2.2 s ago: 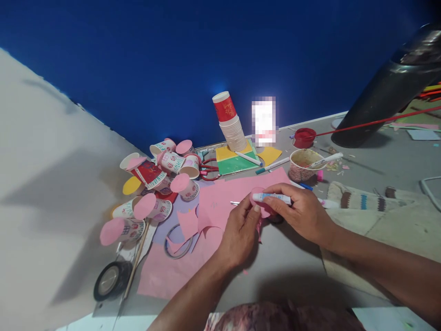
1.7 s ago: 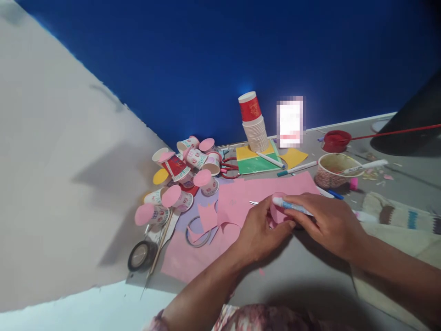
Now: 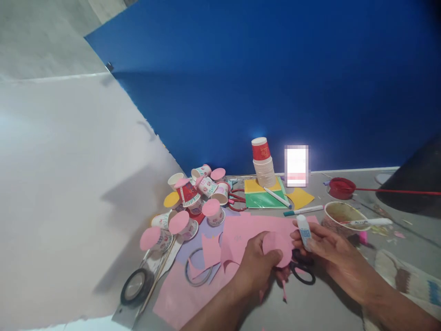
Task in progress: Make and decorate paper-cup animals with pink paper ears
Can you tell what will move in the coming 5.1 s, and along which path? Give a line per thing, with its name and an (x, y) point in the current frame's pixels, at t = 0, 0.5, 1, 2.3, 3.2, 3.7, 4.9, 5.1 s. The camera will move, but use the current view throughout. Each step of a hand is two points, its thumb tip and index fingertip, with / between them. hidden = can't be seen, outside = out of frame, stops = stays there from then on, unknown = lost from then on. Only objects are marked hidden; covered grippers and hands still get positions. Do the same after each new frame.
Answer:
pink paper circle: (277, 248) (254, 214) (268, 210) stops
white and blue glue stick: (305, 232) (304, 231) (297, 240) (297, 239) (294, 236) (303, 234) (286, 217) (286, 217)
plain white paper cup: (176, 180) (176, 180) (176, 180) (176, 181) (166, 165) (259, 237) (281, 245) (258, 230)
white marker with pink end: (367, 278) (367, 278) (367, 278) (367, 278) (367, 278) (367, 278) (367, 278) (347, 259)
left hand: (285, 258)/(285, 247) (262, 215)/(262, 210) (237, 188)/(238, 198) (180, 189)/(177, 183) (156, 169)/(157, 172) (246, 232)/(244, 237) (296, 258)/(279, 234) (259, 225)/(260, 218)
right hand: (304, 239)/(294, 230) (301, 235)/(293, 232) (294, 245)/(289, 241) (292, 247)/(289, 241) (291, 242)/(287, 239) (301, 236)/(300, 231) (287, 271)/(280, 238) (320, 230)/(323, 245)

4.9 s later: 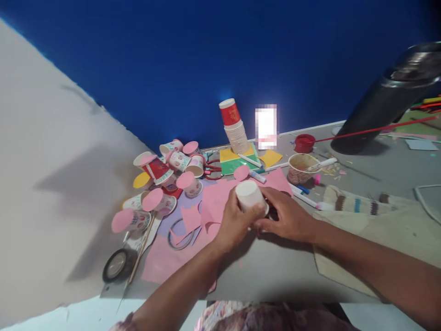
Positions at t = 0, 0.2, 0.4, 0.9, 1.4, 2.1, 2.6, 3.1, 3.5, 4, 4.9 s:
plain white paper cup: (251, 198) (231, 190) (229, 191) (238, 206) (235, 202) (236, 205) (236, 202) (234, 199) (237, 200) stops
red-stained white paint marker: (321, 165) (321, 165) (321, 165) (321, 165) (321, 165) (316, 160) (330, 149) (348, 144) (288, 198) (281, 206) (280, 207)
white marker with pink end: (304, 197) (298, 193) (293, 190) (284, 184) (283, 189) (279, 196) stops
left hand: (263, 204)/(249, 189) (230, 184)/(234, 180) (225, 185)/(232, 182) (235, 201)/(245, 195) (230, 194)/(242, 188) (230, 195)/(244, 192) (229, 192)/(243, 190) (227, 191)/(237, 184) (229, 193)/(241, 188) (233, 196)/(242, 190) (232, 195)/(242, 191)
right hand: (257, 217)/(251, 193) (284, 178)/(286, 190) (295, 186)/(306, 193) (298, 194)/(305, 201) (288, 194)/(297, 201) (307, 160)/(310, 165) (330, 138)/(329, 147) (339, 136)/(349, 142) (280, 202)/(275, 198) (275, 210)/(267, 204) (274, 210)/(266, 205)

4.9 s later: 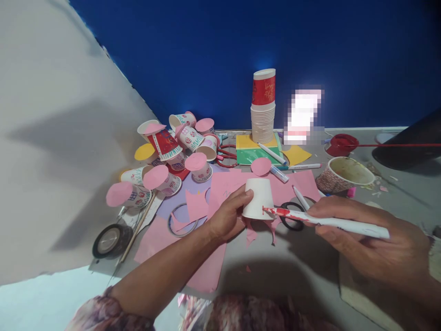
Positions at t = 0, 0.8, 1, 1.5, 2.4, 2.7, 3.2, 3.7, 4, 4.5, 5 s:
red-stained white paint marker: (327, 222) (325, 221) (326, 219) (326, 219) (326, 219) (331, 217) (333, 216) (335, 216) (339, 216) stops
right hand: (314, 223)/(308, 216) (317, 220)/(308, 216) (317, 220)/(308, 214) (316, 217)/(309, 212) (316, 218)/(308, 214) (320, 217)/(312, 212) (320, 214)/(315, 209) (323, 214)/(317, 210) stops

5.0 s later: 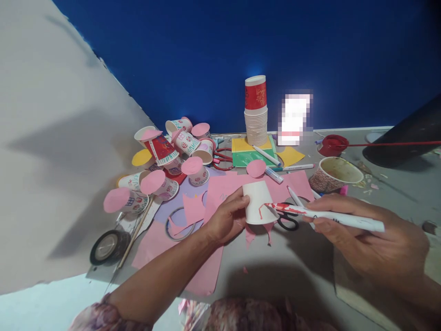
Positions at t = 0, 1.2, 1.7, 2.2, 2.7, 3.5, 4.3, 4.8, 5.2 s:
red-stained white paint marker: (325, 216) (331, 214) (335, 216) (336, 216) (335, 216) (333, 216) (334, 222) (334, 220) (337, 217)
left hand: (253, 197)/(261, 192) (250, 196)/(259, 188) (249, 195)/(258, 188) (253, 198)/(260, 190) (256, 201)/(261, 192) (258, 204)/(264, 193) stops
right hand: (314, 212)/(308, 210) (320, 209)/(313, 206) (324, 211)/(316, 211) (324, 211)/(316, 210) (322, 210)/(315, 210) (318, 212)/(312, 211) (320, 216)/(313, 216) (320, 216)/(314, 216) (321, 212)/(315, 212)

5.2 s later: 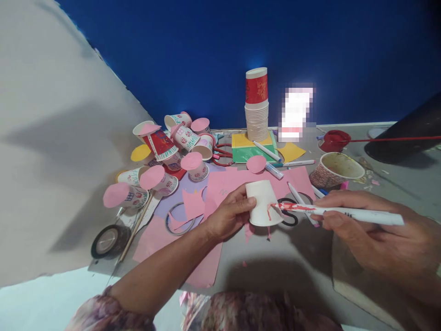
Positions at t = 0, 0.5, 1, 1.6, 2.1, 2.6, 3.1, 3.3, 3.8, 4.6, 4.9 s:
red-stained white paint marker: (337, 212) (338, 213) (336, 211) (339, 211) (341, 208) (343, 210) (334, 226) (335, 225) (335, 221) (345, 217) (345, 215)
right hand: (321, 207)/(315, 207) (322, 205)/(317, 209) (322, 205)/(315, 207) (327, 201)/(320, 207) (329, 200)/(322, 208) (329, 204)/(323, 208) (321, 218)/(314, 222) (324, 217)/(314, 223) (322, 214)/(317, 220) (324, 211)/(322, 212) (324, 209)/(321, 211)

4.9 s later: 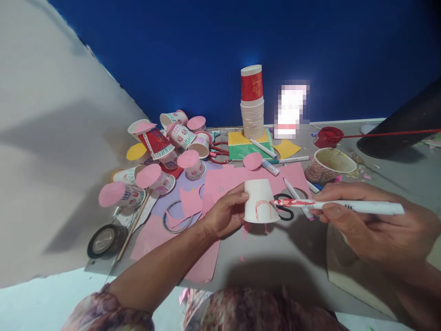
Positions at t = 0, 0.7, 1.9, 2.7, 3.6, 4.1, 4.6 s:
red-stained white paint marker: (336, 206) (338, 211) (336, 217) (334, 220) (327, 211) (325, 188) (326, 201)
left hand: (250, 196)/(263, 187) (250, 196)/(261, 188) (253, 197)/(263, 190) (256, 198)/(264, 191) (256, 199)/(264, 191) (247, 187)/(260, 182) (241, 178)/(255, 174)
right hand: (317, 201)/(314, 203) (318, 204)/(316, 210) (319, 211)/(314, 217) (316, 212)/(311, 220) (314, 208)/(308, 215) (325, 178)/(316, 188) (315, 196)/(312, 202)

